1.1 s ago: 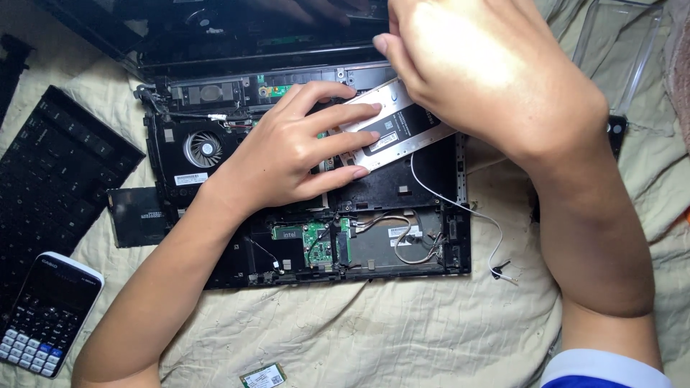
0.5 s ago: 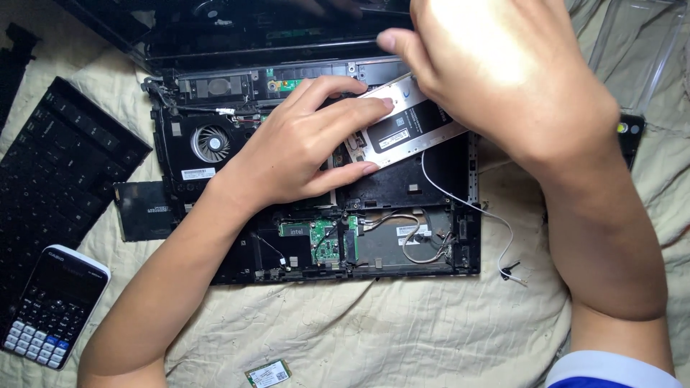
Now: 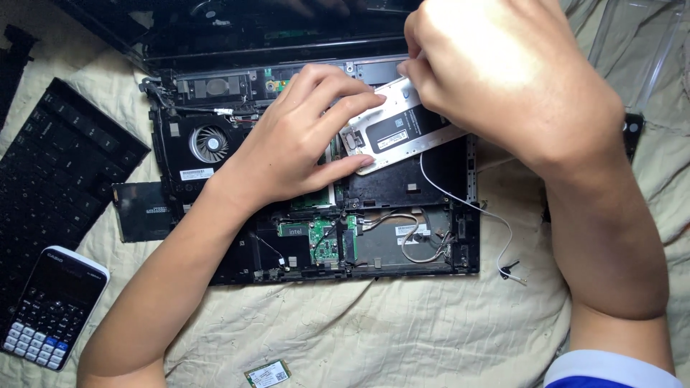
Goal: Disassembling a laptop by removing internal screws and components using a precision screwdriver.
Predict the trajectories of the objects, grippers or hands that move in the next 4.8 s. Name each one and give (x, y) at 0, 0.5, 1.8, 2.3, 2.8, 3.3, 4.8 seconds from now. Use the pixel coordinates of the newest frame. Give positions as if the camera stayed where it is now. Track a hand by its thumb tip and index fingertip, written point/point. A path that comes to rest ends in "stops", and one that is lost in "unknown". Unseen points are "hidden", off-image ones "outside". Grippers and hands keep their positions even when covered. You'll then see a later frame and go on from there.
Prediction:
silver Samsung phone frame: (409, 119) (411, 124) (424, 131) (419, 163) stops
white precision screwdriver: hidden (419, 69) (609, 138) (622, 154) (624, 165) (620, 157) (599, 164)
left hand: (378, 156)/(378, 99) (382, 156)/(379, 101) (385, 196)/(379, 100) (339, 111)/(352, 105) (295, 76)/(315, 79) (308, 73)/(317, 74) (306, 96)/(325, 97)
right hand: (421, 54)/(443, 60) (442, 78)/(429, 75) (631, 115)/(620, 117) (597, 135)/(610, 117) (598, 147)/(608, 128) (592, 154)/(604, 128) (574, 162)/(582, 129)

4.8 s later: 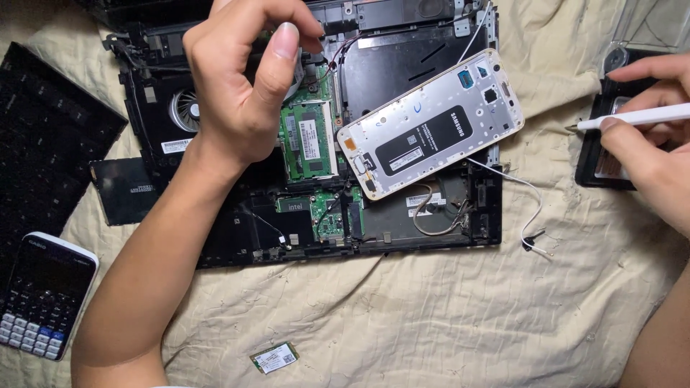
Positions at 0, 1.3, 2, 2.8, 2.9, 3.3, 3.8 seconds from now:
silver Samsung phone frame: (430, 124) (430, 124) (430, 124) (430, 124) (433, 120) (423, 160) (436, 308)
white precision screwdriver: (638, 116) (627, 134) (637, 130) hidden hidden hidden hidden
left hand: (291, 32)/(317, 41) (291, 24)/(315, 38) (303, 30)/(319, 42) (443, 215)/(436, 87) (434, 177)/(432, 98) (410, 215)/(428, 128) (428, 328)/(442, 308)
right hand: (608, 116)/(619, 76) (591, 132)/(603, 93) (603, 120)/(618, 93) outside outside outside unknown

